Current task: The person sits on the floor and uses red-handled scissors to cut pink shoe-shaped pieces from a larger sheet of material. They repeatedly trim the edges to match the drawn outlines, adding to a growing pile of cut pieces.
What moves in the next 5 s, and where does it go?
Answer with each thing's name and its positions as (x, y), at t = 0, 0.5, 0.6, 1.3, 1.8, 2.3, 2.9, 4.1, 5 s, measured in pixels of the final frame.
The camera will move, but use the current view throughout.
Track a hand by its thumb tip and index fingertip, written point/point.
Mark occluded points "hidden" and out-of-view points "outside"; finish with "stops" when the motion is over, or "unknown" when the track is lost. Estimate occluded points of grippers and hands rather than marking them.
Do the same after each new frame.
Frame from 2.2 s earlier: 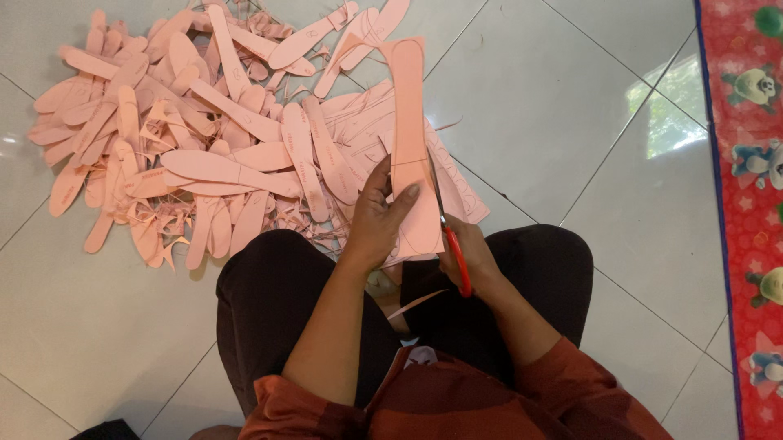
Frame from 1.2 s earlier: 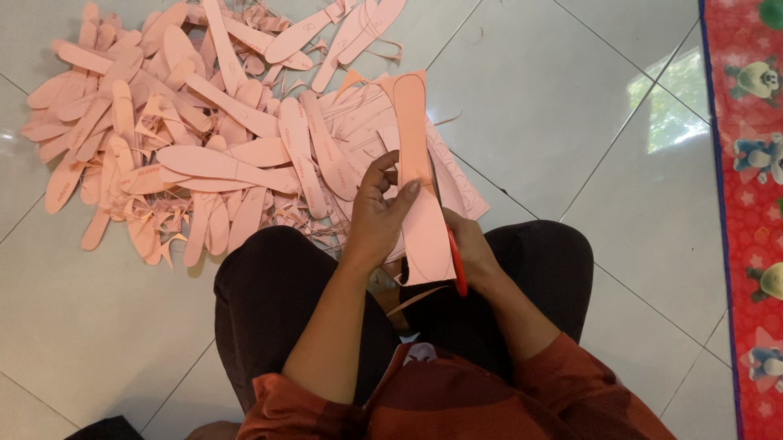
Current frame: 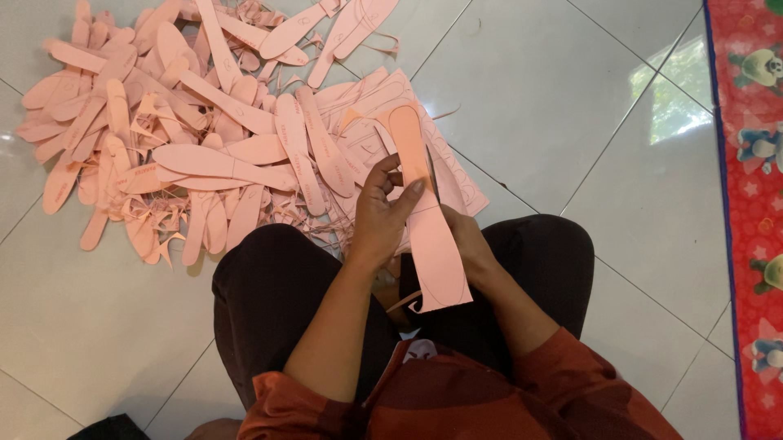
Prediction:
red-handled scissors: (438, 202) (443, 205) (441, 208) (436, 216) (434, 209) (434, 208) (434, 212) (446, 212) (454, 214)
pink shoe-shaped piece: (423, 208) (423, 210) (418, 214) (424, 240) (428, 242) (430, 241) (418, 245) (411, 257) (401, 262)
left hand: (421, 184)/(410, 157) (415, 184)/(400, 157) (411, 170)/(408, 160) (409, 178)/(404, 175) (409, 178)/(399, 158) (411, 176)/(400, 158) (406, 169)/(402, 165) (420, 182)/(420, 174) (430, 193)/(429, 184)
right hand: (421, 232)/(420, 217) (427, 223)/(424, 217) (427, 220)/(424, 217) (418, 233)/(420, 215) (410, 243)/(410, 205) (415, 236)/(415, 213) (425, 224)/(424, 220) (437, 224)/(433, 232) (439, 221)/(438, 224)

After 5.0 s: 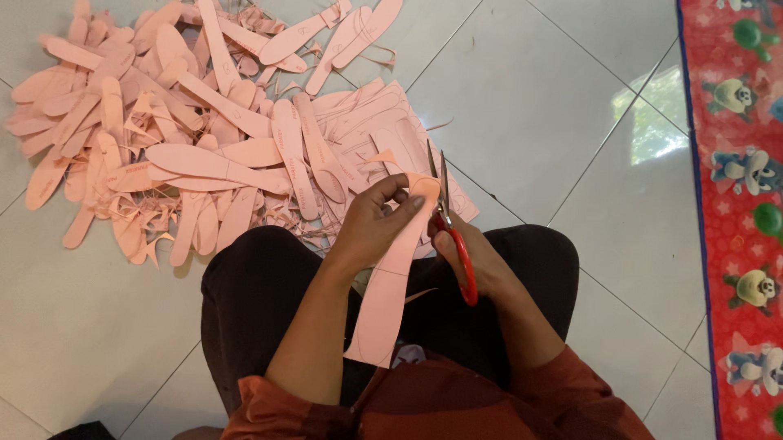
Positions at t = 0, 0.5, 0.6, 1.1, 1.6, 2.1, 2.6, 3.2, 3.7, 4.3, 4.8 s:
red-handled scissors: (445, 222) (486, 206) (483, 202) (465, 221) (466, 229) (459, 238) (451, 244) (453, 243) (447, 244) (454, 238) (453, 242)
pink shoe-shaped piece: (391, 269) (424, 248) (402, 233) (370, 237) (358, 234) (336, 217) (329, 207) (329, 194) (338, 144) (351, 142) (354, 128)
left hand: (422, 201)/(421, 192) (435, 204)/(448, 171) (441, 202)/(442, 168) (426, 202)/(439, 188) (423, 203)/(427, 182) (405, 195)/(418, 171) (424, 198)/(427, 200) (428, 197)/(428, 190) (414, 185)/(402, 170) (433, 197)/(407, 168) (428, 195)/(408, 166)
right hand: (431, 229)/(429, 232) (505, 195)/(452, 231) (497, 201)/(441, 216) (460, 223)/(433, 230) (482, 238)/(425, 244) (467, 243)/(440, 271) (449, 256)/(418, 246) (447, 244)/(435, 264) (449, 250)/(442, 279) (455, 249)/(427, 250) (452, 253)/(436, 269)

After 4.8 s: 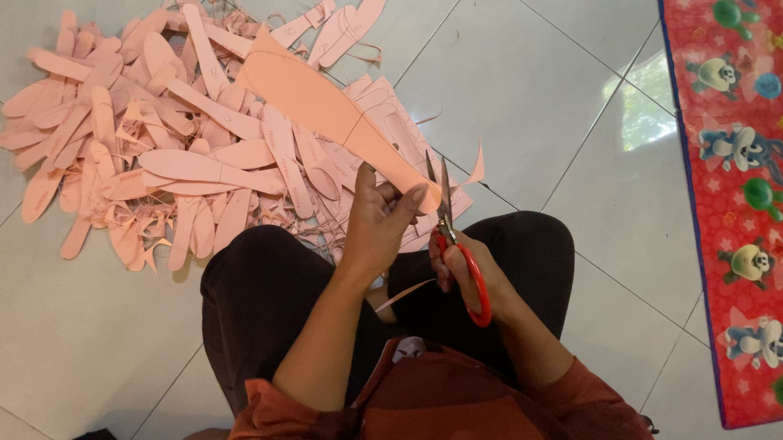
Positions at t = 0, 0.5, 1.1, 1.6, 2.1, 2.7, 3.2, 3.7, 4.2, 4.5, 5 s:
red-handled scissors: (448, 232) (446, 240) (447, 240) (453, 240) (456, 236) (452, 238) (446, 244) (458, 241) (464, 257) (456, 247) (459, 242)
pink shoe-shaped piece: (344, 125) (356, 113) (367, 110) (397, 110) (398, 115) (395, 121) (379, 133) (412, 148) (406, 149) (405, 169) (419, 180)
left hand: (421, 187)/(399, 159) (418, 192)/(392, 144) (407, 178)/(374, 137) (427, 195)/(407, 156) (427, 194)/(406, 157) (426, 196)/(404, 158) (405, 181)/(386, 152) (432, 198)/(415, 165) (426, 187)/(413, 162) (407, 182)/(390, 155) (419, 189)/(406, 163)
right hand: (448, 243)/(434, 261) (441, 254)/(449, 272) (442, 248)/(457, 277) (441, 248)/(442, 262) (445, 247)/(436, 255) (442, 244)/(449, 266) (434, 253)/(441, 269) (440, 252)/(428, 229) (436, 244)/(447, 254) (438, 251)/(429, 230) (439, 245)/(427, 225)

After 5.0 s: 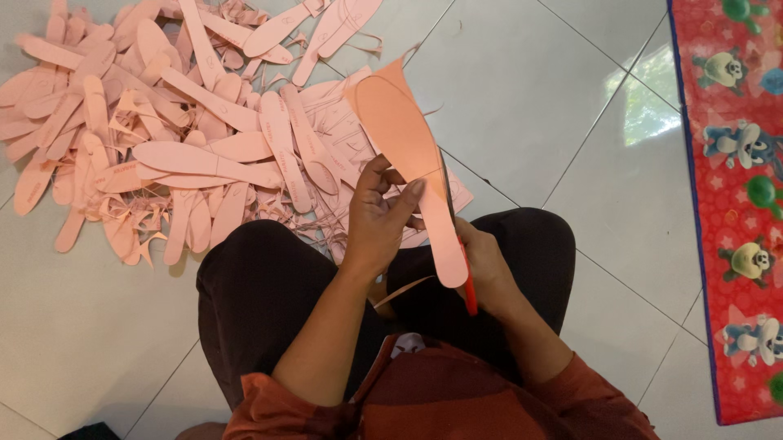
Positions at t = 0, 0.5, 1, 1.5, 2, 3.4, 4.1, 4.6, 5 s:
red-handled scissors: (459, 238) (453, 244) (455, 232) (443, 234) (449, 231) (458, 225) stops
pink shoe-shaped piece: (420, 175) (409, 182) (425, 202) (411, 203) (421, 227) (425, 244) (421, 246) (421, 254) (418, 255)
left hand: (419, 184)/(407, 157) (399, 168)/(387, 145) (424, 183)/(414, 161) (396, 169)/(397, 159) (416, 191)/(411, 164) (429, 190)/(426, 170) (426, 192)/(423, 170) (433, 202)/(433, 176) (433, 202)/(431, 176)
right hand: (439, 241)/(427, 221) (439, 247)/(435, 242) (433, 246)/(432, 223) (438, 243)/(444, 251) (438, 241)/(426, 217) (442, 233)/(435, 206) (454, 232)/(462, 261) (451, 227)/(440, 238) (454, 225)/(456, 254)

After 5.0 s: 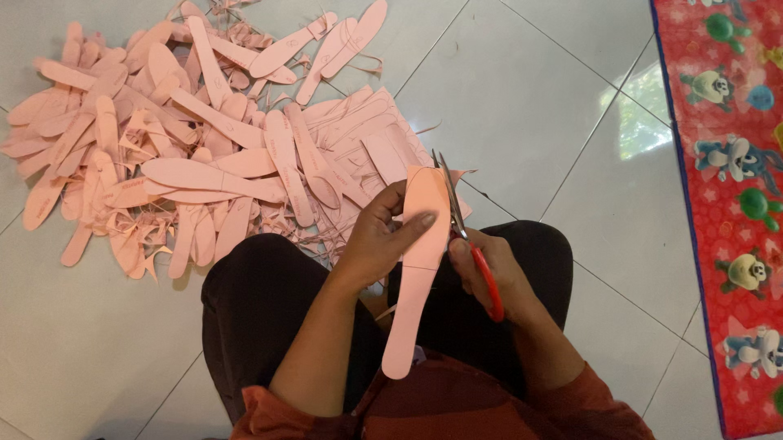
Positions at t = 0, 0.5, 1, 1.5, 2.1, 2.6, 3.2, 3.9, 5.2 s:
red-handled scissors: (461, 233) (465, 233) (468, 237) (472, 210) (465, 218) (455, 228) (452, 232) stops
pink shoe-shaped piece: (418, 268) (416, 274) (407, 279) (381, 221) (367, 221) (348, 195) (341, 189) (345, 147) (355, 130)
left hand: (433, 216)/(430, 190) (437, 225)/(440, 204) (432, 234)/(436, 207) (433, 231)/(436, 210) (422, 205)/(429, 206) (403, 195)/(409, 193) (430, 204)/(426, 203) (416, 194)/(397, 179) (417, 195)/(398, 177)
right hand: (453, 238)/(456, 267) (456, 237)/(447, 252) (458, 241)/(454, 259) (471, 212)/(445, 235) (459, 221)/(434, 228) (453, 234)/(446, 262) (443, 242)/(425, 233) (445, 243)/(445, 270) (444, 243)/(441, 265)

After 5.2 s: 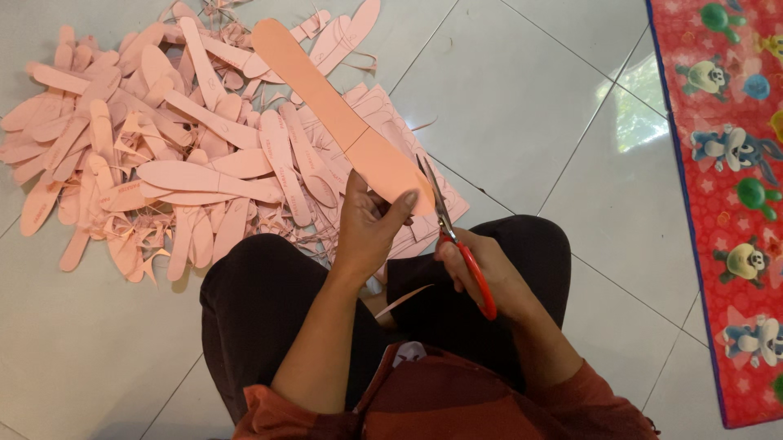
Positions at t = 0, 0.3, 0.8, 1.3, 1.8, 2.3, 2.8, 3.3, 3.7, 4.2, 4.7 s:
red-handled scissors: (448, 232) (449, 233) (453, 217) (438, 163) (440, 171) (421, 175) (440, 150) (464, 160) (425, 177) (424, 195) (417, 227)
pink shoe-shaped piece: (350, 128) (363, 131) (359, 127) (382, 133) (386, 132) (262, 162) stops
pink sheet with drawn outlines: hidden hidden hidden hidden hidden (393, 176) (399, 147) (382, 144) (305, 136) (276, 126) (321, 113)
left hand: (414, 192)/(395, 174) (422, 202)/(402, 179) (412, 195)/(396, 171) (415, 203)/(408, 184) (412, 205)/(404, 183) (365, 178)/(322, 178) (370, 174)/(339, 170) (409, 195)/(398, 187) (348, 168)/(346, 174) (317, 158)/(316, 146) (344, 156)/(349, 150)
right hand: (442, 239)/(440, 262) (441, 241)/(440, 255) (446, 226)/(449, 252) (436, 157)/(428, 193) (420, 166)/(433, 195) (401, 178)/(426, 161) (432, 157)/(444, 145) (427, 172)/(442, 163) (410, 194)/(434, 173) (415, 205)/(408, 203) (413, 237)/(403, 242)

